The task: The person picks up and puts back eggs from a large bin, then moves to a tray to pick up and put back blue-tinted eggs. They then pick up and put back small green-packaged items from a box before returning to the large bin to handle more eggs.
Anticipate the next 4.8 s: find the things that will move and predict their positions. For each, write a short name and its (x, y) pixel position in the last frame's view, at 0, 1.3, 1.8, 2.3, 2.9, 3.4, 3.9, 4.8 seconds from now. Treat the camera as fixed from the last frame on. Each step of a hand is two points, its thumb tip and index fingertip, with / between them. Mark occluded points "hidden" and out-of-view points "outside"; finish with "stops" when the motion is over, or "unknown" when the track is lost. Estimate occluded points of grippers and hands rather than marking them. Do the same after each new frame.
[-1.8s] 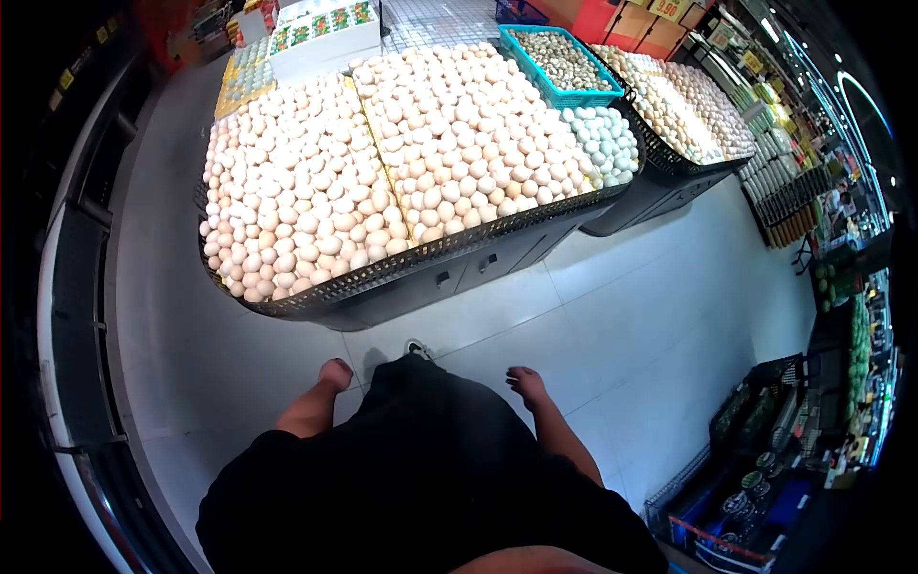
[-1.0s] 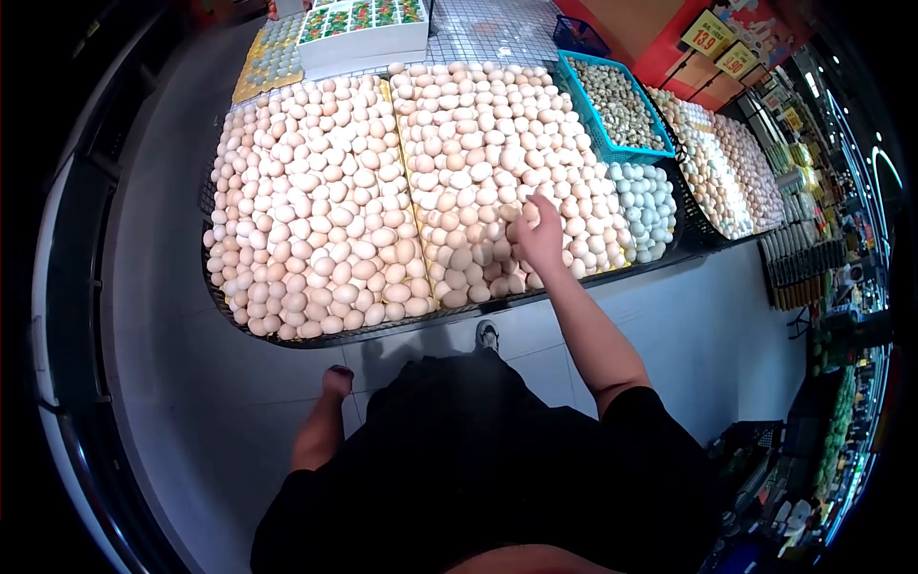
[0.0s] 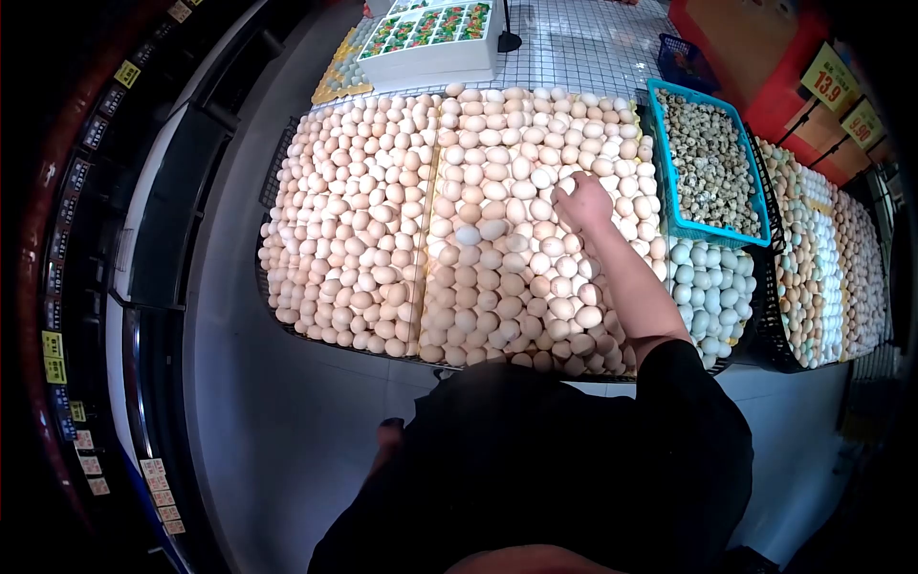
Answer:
white chicken egg: (567, 185) (539, 173) (560, 226) stops
left hand: (406, 418)/(403, 418) (414, 422)/(411, 423) (420, 433)/(416, 432) (414, 425)/(412, 427) (408, 434)/(408, 435) (387, 426)/(389, 426) (353, 379)/(356, 380) (349, 400)/(350, 401)
right hand: (558, 191)/(573, 178) (539, 186)/(538, 167) (554, 238)/(561, 217) (554, 236)/(561, 218) (560, 233)/(566, 217) (533, 252)/(540, 236) (496, 344)/(514, 332) (447, 358)/(463, 346)

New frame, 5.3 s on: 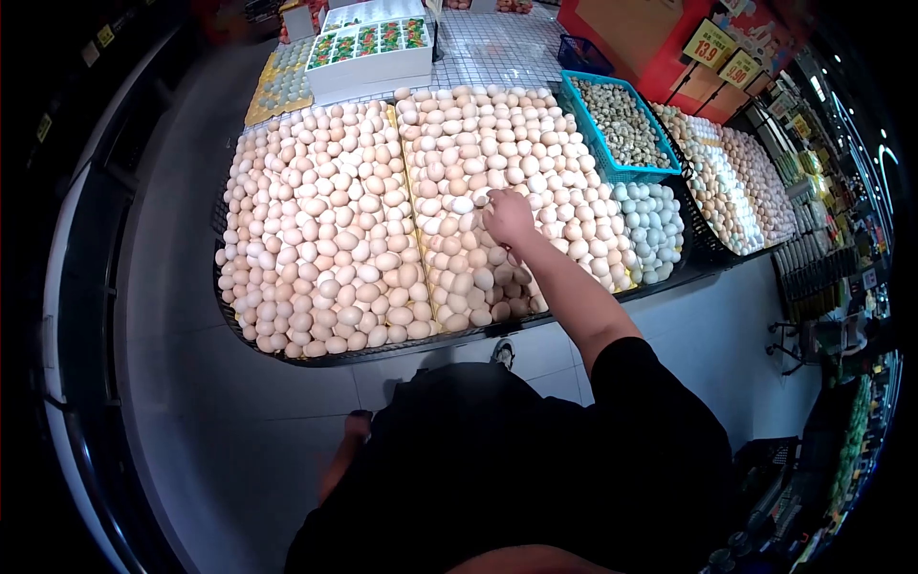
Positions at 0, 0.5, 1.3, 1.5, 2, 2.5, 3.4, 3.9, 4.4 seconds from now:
cream chicken egg: (482, 198) (474, 191) (533, 222) (533, 221) hidden hidden hidden hidden hidden
left hand: (376, 416)/(375, 410) (437, 425)/(432, 424) (440, 397)/(430, 400) (445, 418)/(434, 422) (428, 451)/(423, 452) (435, 536)/(436, 535) (340, 519)/(346, 522) (304, 497)/(306, 499) (221, 466)/(224, 468)
right hand: (485, 212)/(490, 196) (488, 196)/(489, 178) (551, 222)/(548, 202) (552, 223)/(548, 200) (548, 293)/(547, 275) (488, 418)/(487, 408) (389, 396)/(393, 395) (333, 407)/(337, 407) (255, 409)/(261, 407)

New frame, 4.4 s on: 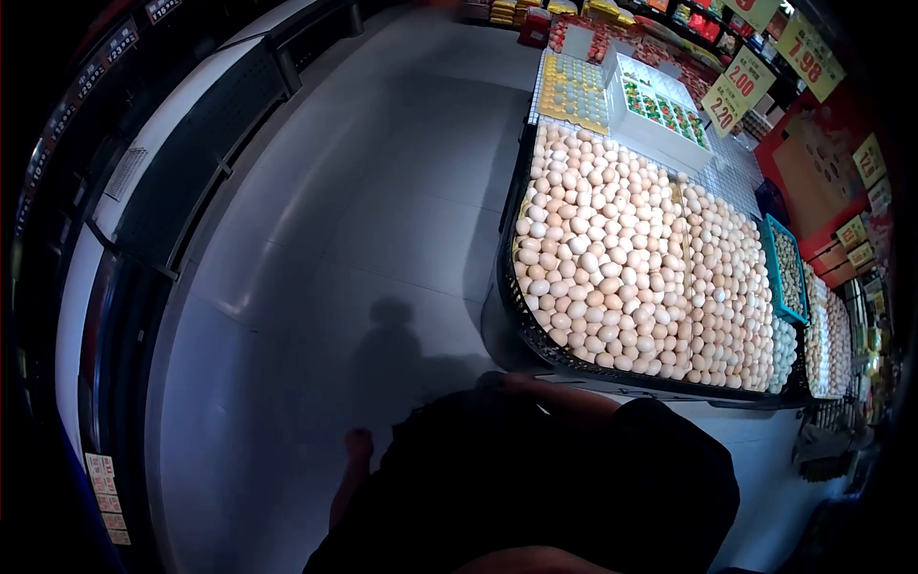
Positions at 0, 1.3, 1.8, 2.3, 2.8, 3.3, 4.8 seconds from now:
left hand: (368, 429)/(368, 432) (353, 264)/(350, 270) (366, 197)/(363, 201) (358, 153)/(356, 156) (395, 129)/(392, 132) (437, 95)/(435, 97) (485, 66)/(488, 68)
right hand: (494, 392)/(495, 391) (462, 173)/(462, 173) (474, 120)/(478, 121) (488, 86)/(495, 87) (550, 68)/(557, 68) (559, 77)/(564, 77) (555, 82)/(562, 84)

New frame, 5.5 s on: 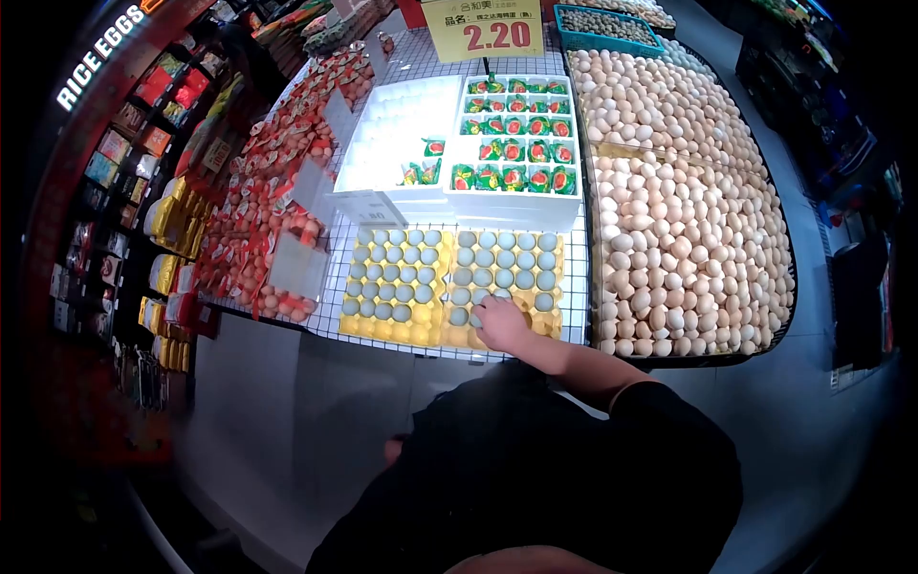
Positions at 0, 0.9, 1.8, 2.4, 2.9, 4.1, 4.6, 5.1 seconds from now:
blue-tinted egg: (402, 313) (396, 312) (390, 314) (413, 320) (467, 340) (463, 344) hidden hidden
pale beige chicken egg: hidden hidden hidden hidden hidden (636, 316) (688, 265) (700, 254)
left hand: (410, 438)/(408, 440) (395, 316)/(394, 304) (390, 323)/(392, 307) (414, 327)/(418, 313) (469, 336)/(467, 319) (643, 320)/(644, 307) (687, 269)/(693, 257) (694, 266)/(699, 251)
right hand: (481, 331)/(478, 314) (503, 374)/(509, 368) (516, 434)/(526, 434) (534, 456)/(541, 458) (587, 478)/(591, 480) (619, 508)/(617, 512) (629, 476)/(630, 478) (622, 502)/(619, 506)

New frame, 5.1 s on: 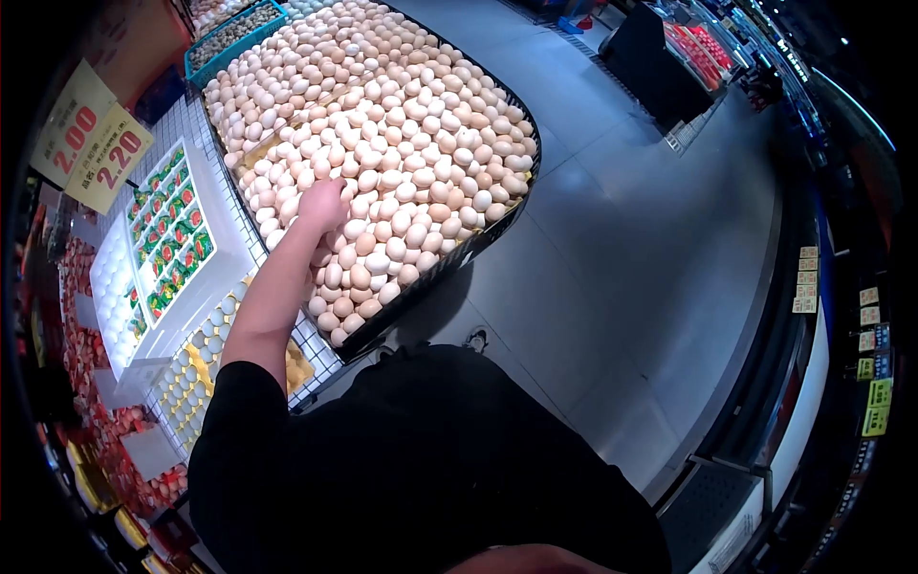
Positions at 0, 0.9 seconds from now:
pale beige chicken egg: (346, 191) (394, 191)
left hand: (346, 207)/(344, 188) (404, 198)/(386, 186)
right hand: (520, 412)/(524, 414) (576, 353)/(576, 356)

